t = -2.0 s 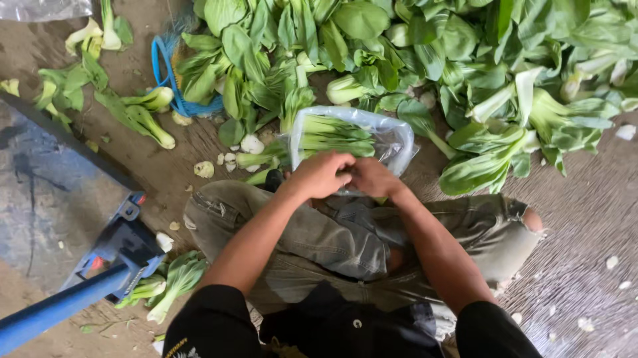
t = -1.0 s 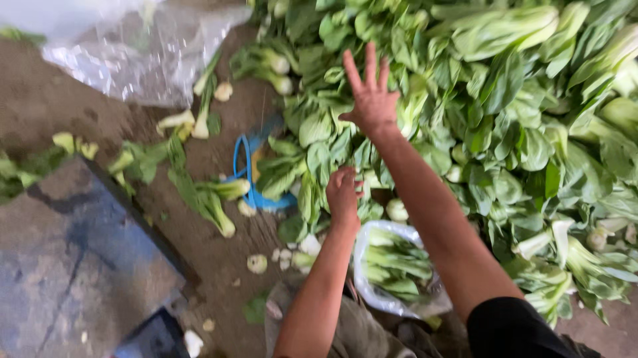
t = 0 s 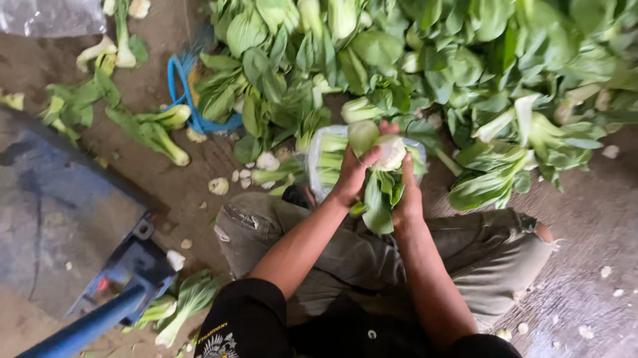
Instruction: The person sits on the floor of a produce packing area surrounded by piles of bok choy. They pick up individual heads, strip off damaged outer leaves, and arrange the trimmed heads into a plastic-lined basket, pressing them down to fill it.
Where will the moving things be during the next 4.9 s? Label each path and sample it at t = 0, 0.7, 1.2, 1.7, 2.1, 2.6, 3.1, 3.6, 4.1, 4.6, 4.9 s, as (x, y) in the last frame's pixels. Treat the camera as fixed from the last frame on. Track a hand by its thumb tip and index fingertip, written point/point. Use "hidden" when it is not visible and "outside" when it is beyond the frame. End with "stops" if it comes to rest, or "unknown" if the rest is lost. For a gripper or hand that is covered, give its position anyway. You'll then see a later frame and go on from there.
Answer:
slender bok choy head: (364, 149) (418, 212) (415, 221) (438, 230) (431, 225) (411, 195) (441, 219) (323, 136) (305, 131) (352, 144) (378, 184)
large bok choy head: (387, 169) (447, 217) (509, 231) (481, 217) (470, 218) (446, 189) (489, 228) (360, 126) (338, 118) (389, 140) (410, 176)
pale-stemmed bok choy head: hidden hidden hidden hidden hidden hidden hidden (321, 7) (316, 14) (408, 108) (426, 151)
left hand: (377, 150)/(378, 128) (436, 208)/(431, 194) (437, 235)/(434, 203) (442, 250)/(450, 194) (447, 259)/(438, 177) (443, 216)/(428, 181) (461, 252)/(462, 210) (350, 130)/(343, 109) (332, 119)/(322, 101) (385, 162)/(377, 117) (418, 203)/(398, 144)
right hand: (411, 161)/(389, 155) (437, 228)/(444, 206) (478, 242)/(531, 209) (492, 250)/(490, 207) (482, 246)/(472, 197) (499, 211)/(455, 163) (370, 104)/(369, 96) (321, 25)/outside (312, 30)/outside (408, 131)/(426, 87) (439, 185)/(442, 142)

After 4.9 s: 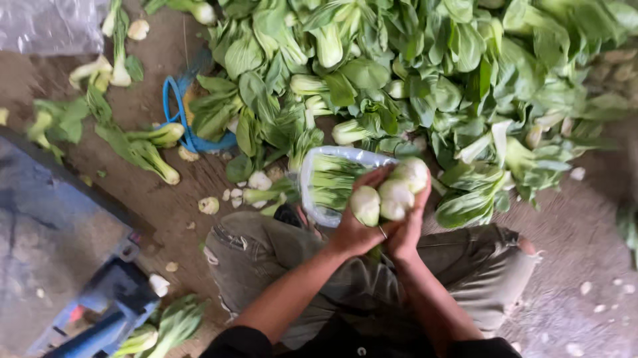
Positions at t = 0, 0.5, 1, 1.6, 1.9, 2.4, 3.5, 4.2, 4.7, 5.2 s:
clear plastic bag with rolled rim: (341, 185) (341, 185) (341, 185) (341, 185) (341, 185) (341, 185) (322, 195) (335, 194) (344, 186) (349, 187)
slender bok choy head: (365, 207) (403, 265) (393, 265) (404, 282) (415, 266) (420, 264) (366, 204) (376, 205) (379, 200) (379, 200)
large bok choy head: (395, 200) (431, 272) (410, 269) (405, 258) (416, 241) (422, 248) (369, 188) (377, 190) (379, 182) (379, 182)
pale-stemmed bok choy head: (410, 176) (452, 264) (396, 247) (405, 233) (416, 215) (422, 230) (365, 175) (373, 174) (371, 164) (371, 164)
left hand: (403, 227)/(383, 169) (422, 297)/(417, 260) (386, 285)/(394, 241) (393, 274)/(400, 218) (394, 262)/(410, 236) (393, 277)/(400, 220) (343, 214)/(351, 165) (344, 207)/(381, 178) (346, 197)/(376, 166) (378, 192)/(379, 170)
right hand: (422, 208)/(423, 168) (442, 294)/(454, 264) (399, 271)/(406, 226) (402, 239)/(412, 224) (428, 227)/(441, 216) (417, 241)/(429, 219) (378, 210)/(382, 203) (388, 202)/(391, 194) (395, 194)/(403, 189) (389, 168)/(393, 165)

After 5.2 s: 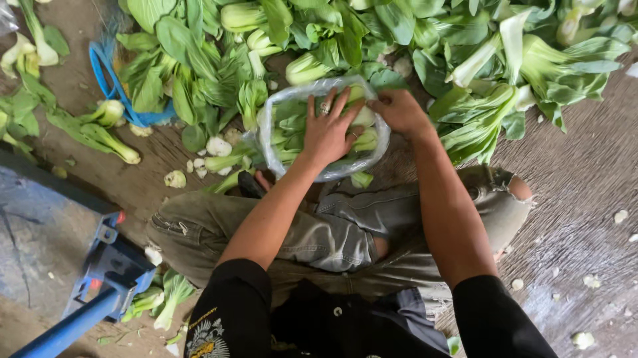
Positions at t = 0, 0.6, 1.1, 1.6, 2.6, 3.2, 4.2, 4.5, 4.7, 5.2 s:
left hand: (359, 128)/(358, 101) (364, 141)/(366, 102) (260, 108)/(246, 116) (262, 111)/(250, 106) (272, 114)/(257, 99) (272, 84)/(262, 79) (180, 44)/(198, 71) (123, 57)/(152, 29) (98, 68)/(129, 29) (206, 70)/(205, 58)
right hand: (367, 98)/(373, 92) (388, 72)/(393, 72) (372, 97)/(371, 69) (304, 133)/(301, 99) (375, 101)/(387, 95) (294, 148)/(293, 111) outside (372, 22)/outside (315, 37)/(316, 8) (296, 23)/(311, 6)

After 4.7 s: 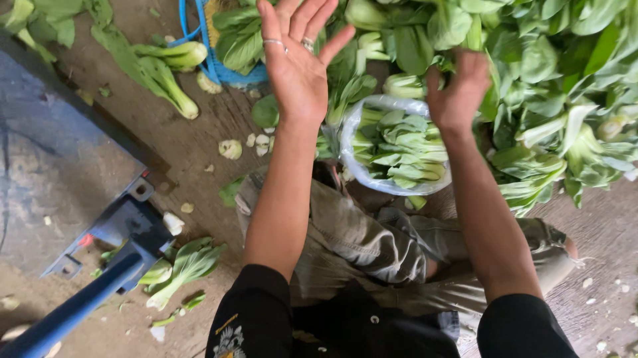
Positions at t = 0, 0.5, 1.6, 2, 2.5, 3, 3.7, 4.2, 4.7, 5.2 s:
small bok choy head: (369, 15) hidden (392, 91) (401, 124) (373, 117) (385, 123) stops
leafy bok choy head: (476, 40) hidden (468, 75) (522, 177) (501, 162) (414, 144) (380, 157) (513, 140) (464, 134) (478, 132)
left hand: (260, 18)/outside (328, 55)/(322, 41) (412, 82)/(406, 69) (410, 158)/(414, 138) (380, 159)/(393, 135) (350, 112)/(335, 104) (363, 178)/(359, 174) (395, 188)/(389, 171) (385, 160)/(378, 137) (384, 155)/(374, 134)
right hand: (430, 64)/(449, 40) (431, 46)/(446, 36) (459, 91)/(473, 65) (529, 183)/(528, 162) (493, 171)/(510, 154) (415, 149)/(420, 128) (379, 158)/(377, 140) (517, 147)/(519, 117) (457, 136)/(462, 118) (481, 138)/(497, 124)

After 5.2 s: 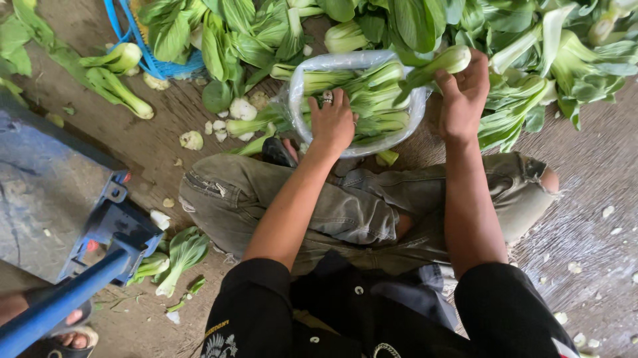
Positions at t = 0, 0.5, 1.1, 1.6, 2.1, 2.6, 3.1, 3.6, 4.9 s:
leafy bok choy head: (437, 68) (408, 99) (379, 109) (373, 100) stops
thick bok choy head: hidden hidden hidden hidden hidden hidden outside outside (309, 17)
left hand: (356, 116)/(342, 96) (352, 107)/(346, 83) (360, 132)/(378, 118) (363, 128)/(372, 110) (378, 134)/(384, 104) (397, 140)/(386, 108) (351, 39)/(347, 26) (291, 10)/(281, 11) (337, 38)/outside
right hand: (441, 73)/(457, 53) (418, 95)/(434, 75) (388, 127)/(396, 105) (382, 111)/(390, 96) (385, 111)/(396, 103) (389, 110)/(400, 103) outside (309, 16)/(315, 4) outside

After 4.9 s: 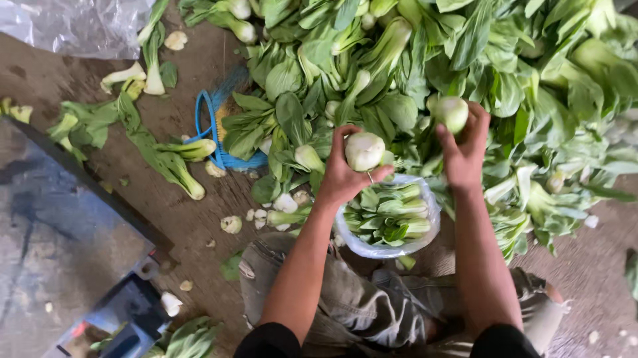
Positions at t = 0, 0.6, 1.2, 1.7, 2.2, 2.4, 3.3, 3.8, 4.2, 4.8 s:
thick bok choy head: (365, 152) (395, 191) (422, 190) (414, 199) (402, 188) (412, 190) (352, 191) (346, 197) (383, 210) (418, 249)
round-based bok choy head: (449, 116) (408, 162) (424, 163) (406, 178) (392, 168) (403, 169) (368, 178) (365, 186) (400, 194) (427, 223)
small bok choy head: hidden hidden hidden hidden hidden hidden (577, 281) (577, 281) (532, 273) (513, 226)
left hand: (390, 171)/(361, 128) (417, 212)/(390, 137) (436, 214)/(409, 151) (439, 215)/(395, 172) (426, 194)/(387, 164) (434, 201)/(394, 164) (364, 178)/(361, 164) (361, 186)/(362, 170) (398, 211)/(399, 190) (430, 278)/(434, 209)
right hand: (438, 128)/(462, 102) (439, 175)/(418, 143) (470, 165)/(429, 139) (431, 154)/(418, 144) (383, 145)/(375, 96) (391, 124)/(370, 95) (552, 250)/(551, 233) (513, 257)/(510, 247) (513, 270)/(510, 249) (429, 232)/(449, 211)

